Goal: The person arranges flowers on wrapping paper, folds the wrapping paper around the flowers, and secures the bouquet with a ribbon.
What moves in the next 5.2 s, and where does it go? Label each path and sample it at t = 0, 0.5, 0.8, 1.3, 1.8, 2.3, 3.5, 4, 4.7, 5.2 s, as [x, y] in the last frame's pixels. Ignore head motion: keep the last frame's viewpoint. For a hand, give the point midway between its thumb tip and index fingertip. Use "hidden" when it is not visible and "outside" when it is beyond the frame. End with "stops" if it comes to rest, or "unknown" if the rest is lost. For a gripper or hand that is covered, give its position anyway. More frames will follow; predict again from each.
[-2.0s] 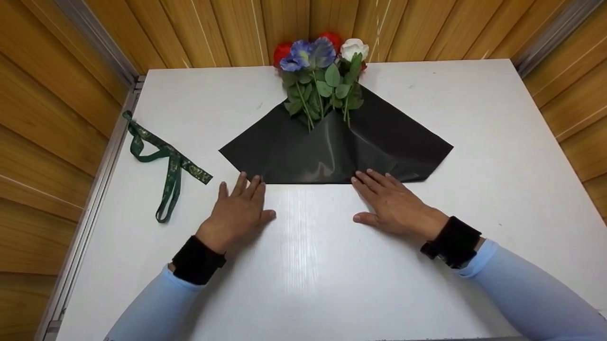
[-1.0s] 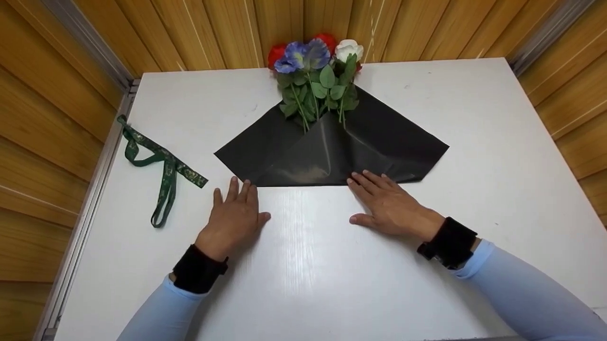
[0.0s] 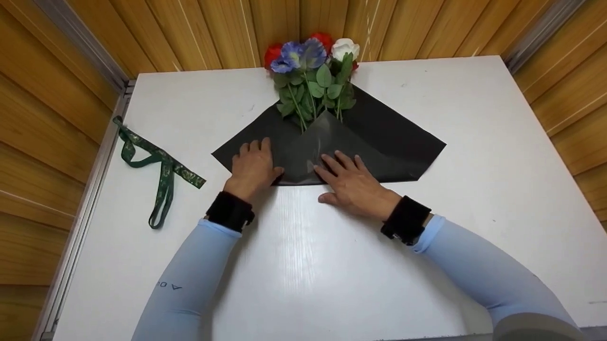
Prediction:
black wrapping paper: [330, 144] [331, 144] [332, 144] [332, 143] [332, 143] [334, 142] [349, 132] stops
left hand: [278, 156] [236, 150] [240, 153] [248, 132] [292, 163] [300, 166] [333, 149] [341, 160] [338, 173] [344, 173]

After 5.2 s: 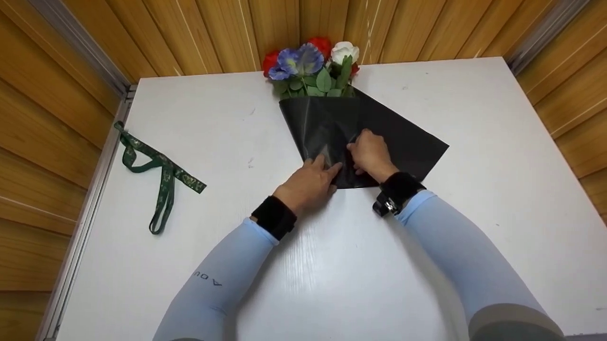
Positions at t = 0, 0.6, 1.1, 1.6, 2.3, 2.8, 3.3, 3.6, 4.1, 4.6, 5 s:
bunch of red, blue and white flowers: [311, 74] [311, 74] [311, 74] [311, 74] [310, 75] [302, 84] stops
left hand: [344, 178] [345, 178] [344, 179] [344, 178] [313, 190] [324, 202] [318, 200] [319, 200] [317, 197] [319, 191] [320, 192]
right hand: [357, 148] [359, 154] [367, 144] [341, 167] [338, 174] [344, 183] [342, 185] stops

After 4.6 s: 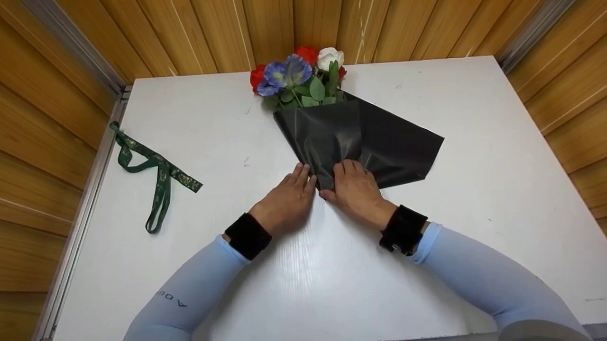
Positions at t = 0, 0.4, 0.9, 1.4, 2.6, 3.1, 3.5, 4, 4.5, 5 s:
left hand: [315, 189] [316, 190] [317, 175] [300, 155] [303, 163] [300, 159] [297, 156] [293, 154] [292, 149] [283, 137]

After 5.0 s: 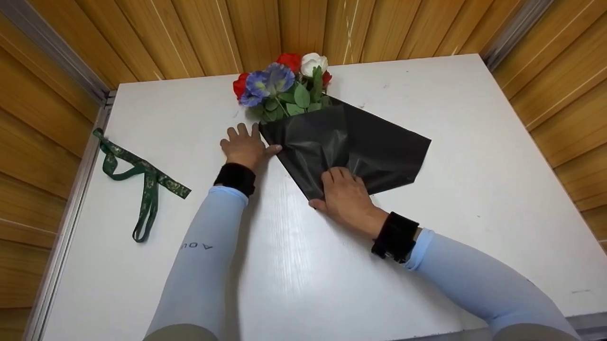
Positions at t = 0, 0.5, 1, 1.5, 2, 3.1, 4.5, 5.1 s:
left hand: [272, 139] [304, 174] [297, 178] [293, 169] [277, 152] [303, 179] [325, 197] [328, 198]
right hand: [324, 195] [324, 194] [325, 195] [325, 194] [324, 195] [323, 195] [325, 136] [332, 162]

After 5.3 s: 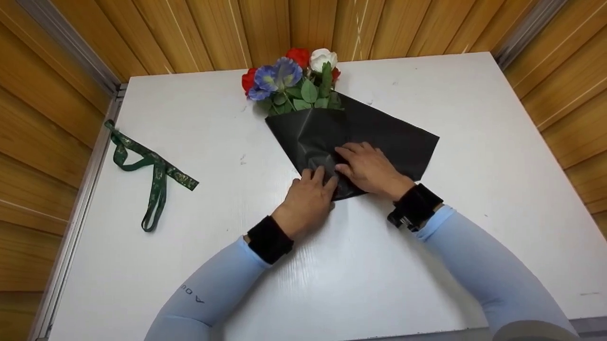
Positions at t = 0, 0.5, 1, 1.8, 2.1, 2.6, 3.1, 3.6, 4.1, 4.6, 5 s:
black wrapping paper: [343, 145] [346, 145] [346, 145] [345, 145] [348, 143] [350, 142] [352, 142] [349, 140] [338, 139] [319, 139] [313, 139]
left hand: [339, 193] [344, 189] [344, 189] [344, 188] [347, 187] [343, 189] [346, 185] [352, 192] [352, 192] [343, 187] [335, 193]
right hand: [343, 159] [411, 145] [422, 147] [416, 152] [395, 169] [393, 168] [391, 169] [390, 161] [373, 160] [344, 160] [332, 165]

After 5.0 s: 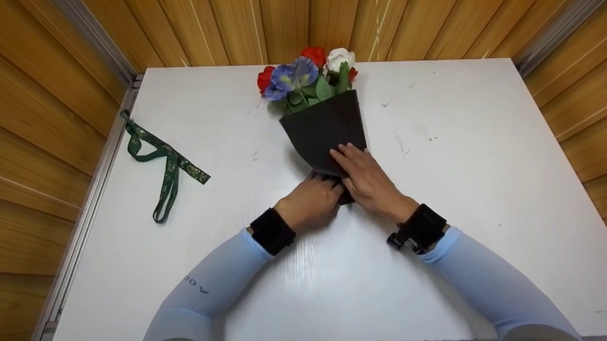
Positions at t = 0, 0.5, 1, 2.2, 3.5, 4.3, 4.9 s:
black wrapping paper: [328, 139] [326, 143] [324, 146] [324, 149] stops
left hand: [348, 195] [332, 201] [300, 154] [291, 155] [280, 156] [348, 179] [356, 187]
right hand: [346, 167] [340, 172] [337, 176] [345, 167] [352, 171] [355, 177] [370, 177]

